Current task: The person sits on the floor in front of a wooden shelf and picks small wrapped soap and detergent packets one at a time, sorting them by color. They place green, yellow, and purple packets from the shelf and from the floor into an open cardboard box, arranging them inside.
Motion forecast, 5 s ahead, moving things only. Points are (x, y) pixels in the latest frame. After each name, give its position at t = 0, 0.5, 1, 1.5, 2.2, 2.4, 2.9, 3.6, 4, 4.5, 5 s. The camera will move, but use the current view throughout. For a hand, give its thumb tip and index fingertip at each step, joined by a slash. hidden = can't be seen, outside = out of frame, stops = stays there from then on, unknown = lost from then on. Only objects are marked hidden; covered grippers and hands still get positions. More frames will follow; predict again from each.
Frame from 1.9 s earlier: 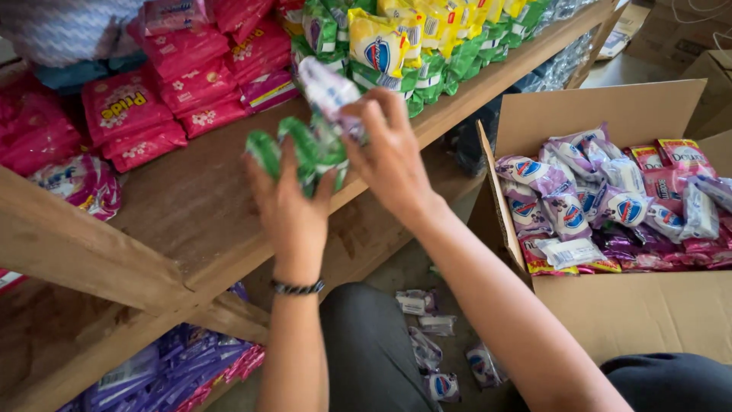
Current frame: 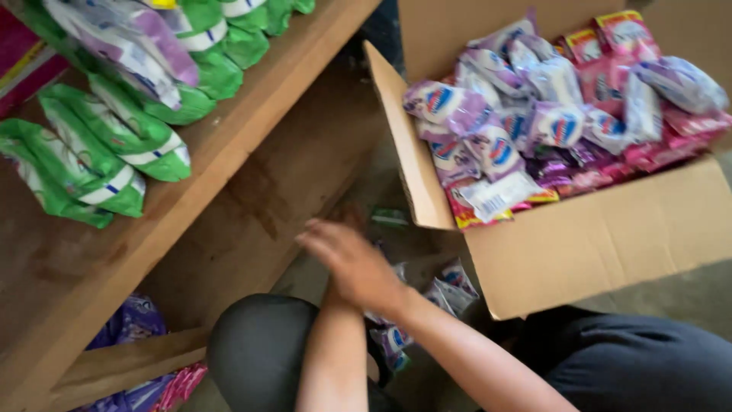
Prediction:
purple and white soap packet bundle: (135, 48) (135, 48) (135, 48) (135, 48) (135, 48) outside outside (146, 46) stops
green soap packet: (389, 216) (376, 213) (388, 235) (349, 189) (11, 20) (98, 42) (143, 53) (122, 82) stops
left hand: (340, 232)/(324, 223) (367, 215)/(363, 210) (382, 225)/(378, 226) (365, 189)/(329, 170) (15, 17)/outside (103, 37)/(73, 4) (103, 33)/outside (331, 87)/(306, 40) (528, 145)/(526, 123) (517, 158)/(523, 135) (511, 143)/(533, 90)
right hand: (339, 256)/(310, 230) (398, 243)/(394, 223) (400, 253)/(401, 237) (357, 221)/(371, 193) (96, 82)/(69, 27) (133, 67)/(103, 22) (153, 60)/(111, 18) (501, 40)/(494, 25) (556, 150)/(536, 139) (552, 128)/(553, 102) (529, 139)/(550, 105)

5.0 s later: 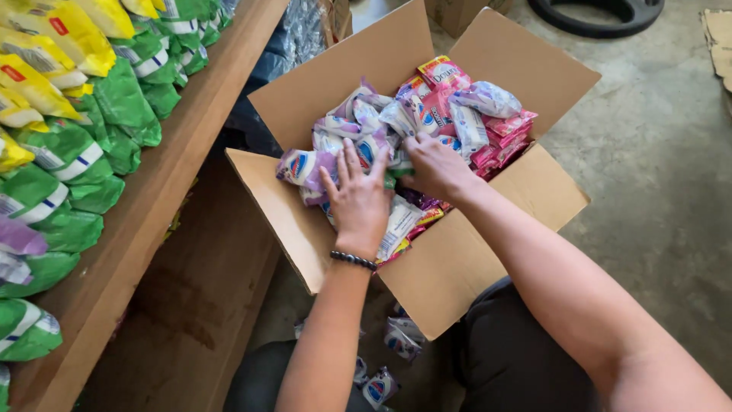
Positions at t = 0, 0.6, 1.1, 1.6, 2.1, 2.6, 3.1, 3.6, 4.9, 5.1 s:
green soap packet bundle: (395, 177) (424, 141) (355, 153) (155, 209) outside outside outside outside outside outside
left hand: (388, 193)/(384, 147) (391, 163)/(370, 129) (348, 163)/(369, 159) (129, 230)/(113, 163) outside outside outside (57, 345)/outside (347, 204)/(322, 174) (356, 216)/(341, 186)
right hand: (406, 182)/(412, 150) (447, 140)/(435, 98) (417, 167)/(395, 134) (209, 284)/(157, 224) outside outside (219, 243)/(178, 203) (192, 297)/(127, 264) (403, 168)/(389, 160) (363, 224)/(366, 181)

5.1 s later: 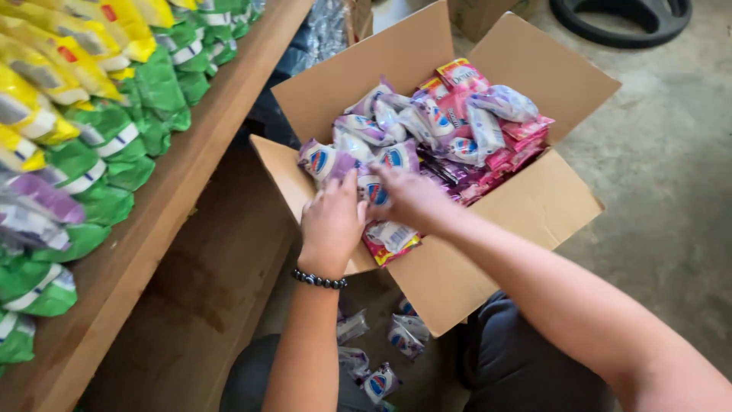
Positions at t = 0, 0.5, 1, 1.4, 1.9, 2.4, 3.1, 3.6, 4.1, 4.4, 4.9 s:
purple and white soap packet bundle: (326, 162) (375, 131) (360, 135) (291, 151) outside outside outside stops
long strip of purple soap packets: (368, 126) (368, 126) (368, 126) (368, 126) (368, 126) (368, 126) (368, 126) (368, 126) (363, 130) (362, 122) (363, 68)
left hand: (366, 198)/(353, 170) (335, 175)/(326, 137) (334, 165)/(340, 124) (272, 174)/(248, 126) outside (9, 189)/outside (359, 195)/(341, 169) (419, 226)/(402, 204) (346, 182)/(324, 165) (317, 177)/(299, 163) (319, 190)/(276, 142)
right hand: (372, 208)/(377, 168) (378, 147)/(381, 101) (371, 129)/(377, 95) (298, 218)/(285, 136) outside (16, 164)/outside (386, 174)/(376, 167) (408, 190)/(401, 183) (377, 144)/(360, 112) (384, 128)/(380, 106) (390, 89)/(398, 61)

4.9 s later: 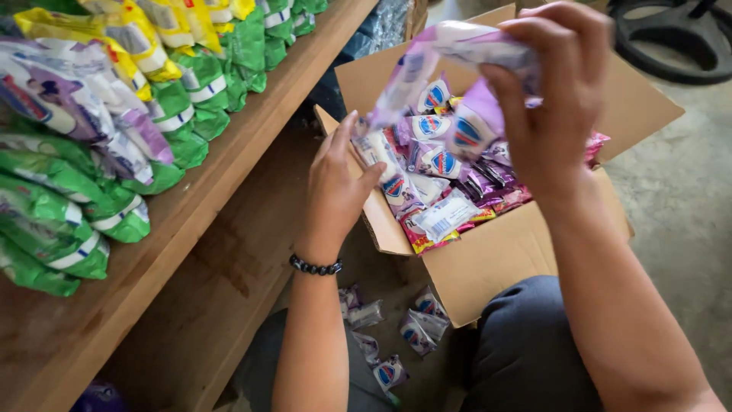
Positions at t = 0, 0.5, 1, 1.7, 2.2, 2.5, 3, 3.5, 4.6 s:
long strip of purple soap packets: (457, 51) (515, 61) (352, 155) (411, 118) (357, 178) (334, 196) (371, 175) (405, 151) (315, 158)
left hand: (383, 165)/(352, 113) (386, 176)/(388, 151) (298, 119)/(301, 107) (357, 135)/(373, 138) (311, 124)/(298, 88) (220, 136)/(221, 91) (264, 142)/(261, 110) (389, 155)/(394, 121) (243, 147)/(269, 118)
right hand: (494, 71)/(513, 42) (645, 48)/(651, 38) (436, 160)/(439, 116) (431, 143)/(443, 99) (391, 203)/(387, 160) (408, 281)/(394, 236) (482, 214)/(444, 180) (447, 121)/(423, 113) (425, 236)/(394, 195)

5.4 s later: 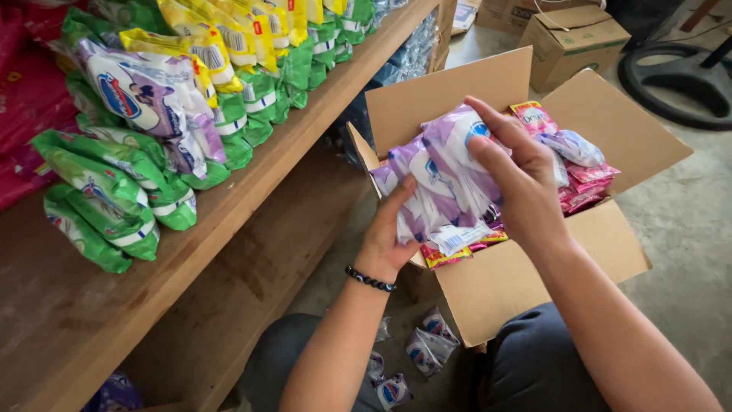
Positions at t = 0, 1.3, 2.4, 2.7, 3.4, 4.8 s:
long strip of purple soap packets: (440, 172) (101, 300) (61, 297) (100, 301) stops
purple and white soap packet: (424, 206) (424, 206) (424, 206) (427, 204) (432, 200) (427, 180)
left hand: (407, 181)/(422, 166) outside/(14, 312) (27, 325)/outside (225, 273)/(193, 260) (439, 204)/(422, 182) (419, 175)/(397, 155)
right hand: (479, 146)/(482, 99) (135, 330)/(117, 245) (187, 307)/(129, 269) (382, 222)/(374, 208) (453, 186)/(460, 186) (450, 186)/(441, 178)

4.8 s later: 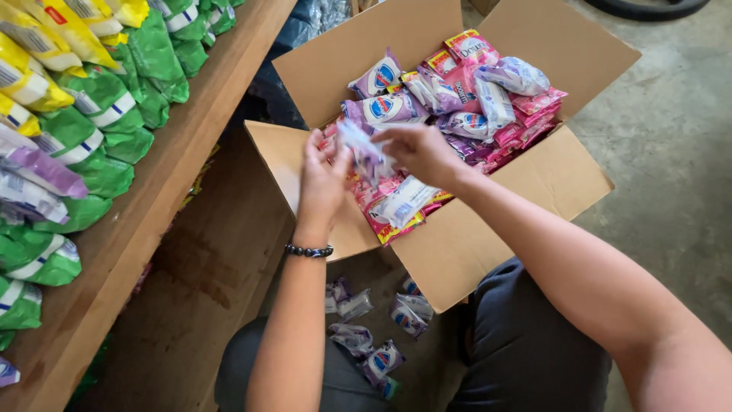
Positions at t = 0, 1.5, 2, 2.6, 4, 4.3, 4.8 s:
purple and white soap packet: (364, 151) outside outside outside hidden hidden hidden
white and purple soap packet with barcode: (404, 201) (404, 201) (404, 201) hidden (374, 178) (374, 183) (377, 175)
purple and white soap packet: (396, 156) (396, 156) (396, 156) (396, 156) (396, 156) (385, 152) (374, 148)
left hand: (349, 149)/(322, 130) outside outside outside (375, 170)/(370, 162) (368, 172)/(369, 167) (367, 168)/(371, 163)
right hand: (386, 154)/(375, 147) outside outside (21, 278)/outside (399, 176)/(398, 170) (403, 165)/(395, 122) (392, 171)/(392, 137)

